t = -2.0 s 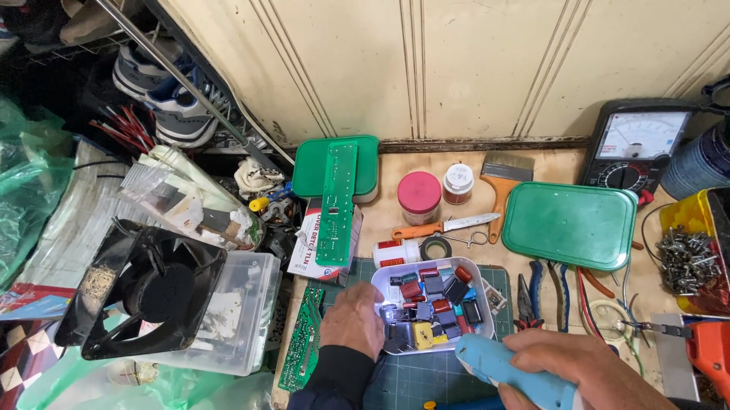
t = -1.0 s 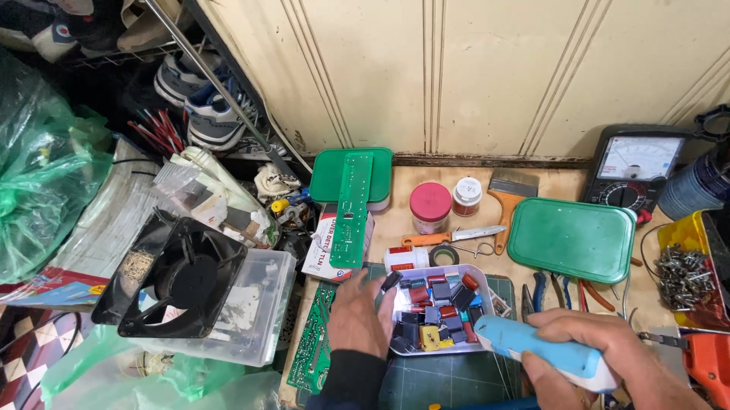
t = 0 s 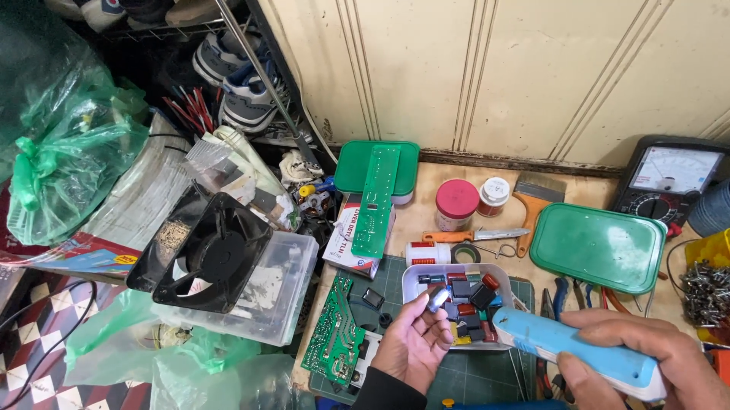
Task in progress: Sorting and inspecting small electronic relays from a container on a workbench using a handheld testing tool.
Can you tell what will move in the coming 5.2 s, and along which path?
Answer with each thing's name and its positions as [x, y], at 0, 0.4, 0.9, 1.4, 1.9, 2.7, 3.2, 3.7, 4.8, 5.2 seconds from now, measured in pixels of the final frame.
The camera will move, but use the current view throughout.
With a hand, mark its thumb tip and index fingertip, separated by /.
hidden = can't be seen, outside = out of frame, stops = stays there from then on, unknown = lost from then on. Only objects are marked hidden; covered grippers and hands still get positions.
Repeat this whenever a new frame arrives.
small black rectangular relay: [438, 298] [440, 298] [441, 301] [443, 301] [444, 301] [447, 301] [446, 299] [449, 300] stops
left hand: [424, 296]/[437, 295] [428, 297]/[435, 287] [430, 302]/[436, 288] [430, 301]/[436, 290] [431, 303]/[436, 294] [438, 307]/[440, 285] [436, 305]/[439, 293] [437, 307]/[441, 294] [437, 305]/[448, 292] [436, 301]/[446, 298]
right hand: [565, 365]/[586, 324] [563, 365]/[585, 329] [561, 369]/[571, 336] [561, 367]/[571, 337] [562, 367]/[572, 337] [559, 365]/[574, 331] [564, 367]/[577, 332] [562, 367]/[573, 339] stops

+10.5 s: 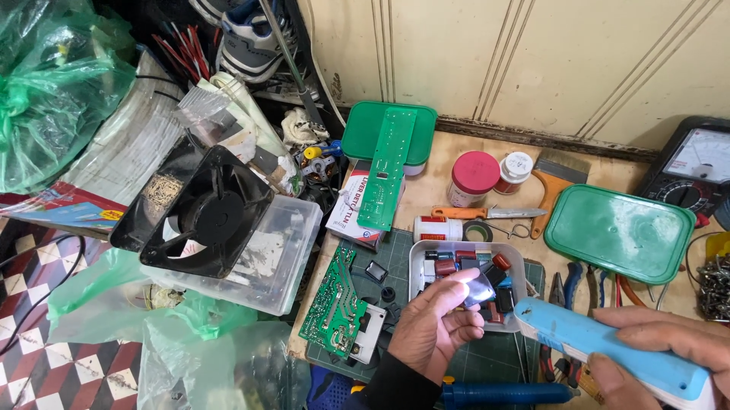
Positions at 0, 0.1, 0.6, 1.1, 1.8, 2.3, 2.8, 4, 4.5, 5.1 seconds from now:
blue and white handheld flashlight: [610, 351] [611, 351] [615, 348] [571, 363] [601, 368] [661, 374] [645, 366] [673, 361] [664, 357] [641, 360]
small black rectangular relay: [478, 289] [478, 289] [431, 301] [431, 304] [431, 304] hidden hidden hidden hidden hidden
left hand: [463, 287]/[478, 272] [462, 286]/[475, 270] [424, 296]/[425, 277] [427, 299]/[423, 282] [439, 287]/[422, 279] [443, 292]/[433, 279] [432, 284]/[419, 278] [471, 273]/[460, 257] [444, 294]/[430, 284] [443, 290]/[425, 279]
right hand: [589, 360]/[616, 329] [589, 358]/[619, 329] [596, 359]/[624, 324] outside/[583, 347] [619, 400]/[619, 346] [639, 395]/[655, 341] [631, 384]/[635, 333] [648, 365]/[671, 338] [644, 362]/[657, 331] [625, 374]/[638, 320]

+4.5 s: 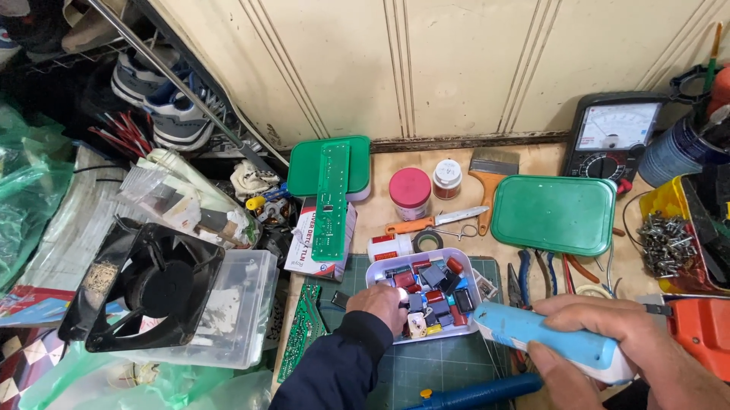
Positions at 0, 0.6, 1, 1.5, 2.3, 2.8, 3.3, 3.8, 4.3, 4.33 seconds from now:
blue and white handheld flashlight: [551, 339] [550, 343] [541, 343] [548, 342] [547, 340] [545, 339] [547, 339] [547, 340] [535, 341] [536, 342]
small dark gray rectangular relay: hidden hidden hidden hidden [390, 280] [392, 282] [383, 288] [393, 289] [400, 297] [399, 297]
left hand: [406, 310]/[393, 302] [407, 305]/[390, 298] [404, 301]/[389, 303] [403, 306]/[403, 295] [404, 277]/[397, 283] [384, 283]/[379, 287] [390, 296]/[380, 282] [401, 307]/[375, 263] [410, 312]/[393, 279] [412, 313]/[393, 280]
right hand: [536, 348]/[543, 315] [540, 359]/[542, 306] [537, 357]/[535, 300] [537, 357]/[530, 302] [547, 363]/[542, 303] [541, 361]/[541, 304] [538, 357]/[542, 308] [539, 356]/[548, 311] [524, 362]/[533, 312] [523, 364]/[532, 311]

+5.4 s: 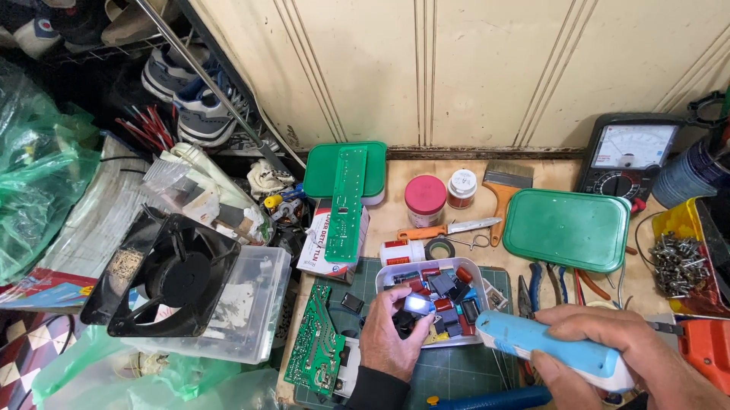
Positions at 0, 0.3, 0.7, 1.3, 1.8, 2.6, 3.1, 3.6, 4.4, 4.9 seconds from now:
small dark gray rectangular relay: [417, 304] [417, 304] [417, 304] [414, 298] [407, 300] [421, 301] [419, 303] [419, 305] [404, 289] hidden
left hand: [432, 318]/[407, 294] [431, 317]/[405, 294] [432, 317]/[404, 293] [407, 295]/[413, 292] [396, 293]/[402, 285] [425, 320]/[420, 290] [419, 319]/[413, 279] [418, 319]/[413, 279] [406, 297]/[403, 277] [400, 285]/[401, 270]
right hand: [547, 376]/[552, 316] [544, 368]/[549, 318] [539, 363]/[548, 317] [545, 369]/[552, 318] [539, 366]/[546, 320] [545, 372]/[545, 317] [534, 352]/[544, 311] [534, 367]/[529, 324] [536, 355]/[540, 313] [545, 363]/[545, 312]

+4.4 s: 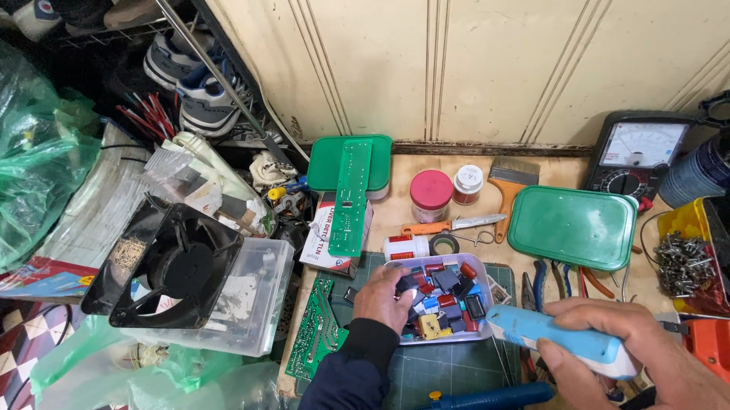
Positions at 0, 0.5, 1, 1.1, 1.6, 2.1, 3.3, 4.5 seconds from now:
blue and white handheld flashlight: [561, 341] [567, 346] [577, 341] [575, 342] [583, 339] [580, 338] [566, 344] [561, 344]
small black rectangular relay: hidden hidden [447, 280] [447, 280] [449, 274] [453, 274] [438, 297] [437, 299]
left hand: [410, 292]/[407, 272] [404, 280]/[405, 264] [420, 298]/[432, 286] [423, 295]/[434, 275] [442, 287]/[430, 272] [446, 293]/[438, 268] [438, 302]/[435, 294] [437, 305]/[437, 293]
right hand: [546, 352]/[550, 309] [555, 359]/[554, 308] [568, 357]/[571, 307] [568, 359]/[571, 306] [576, 352]/[573, 307] [572, 349]/[572, 304] [561, 364]/[561, 315] [556, 367]/[555, 314]

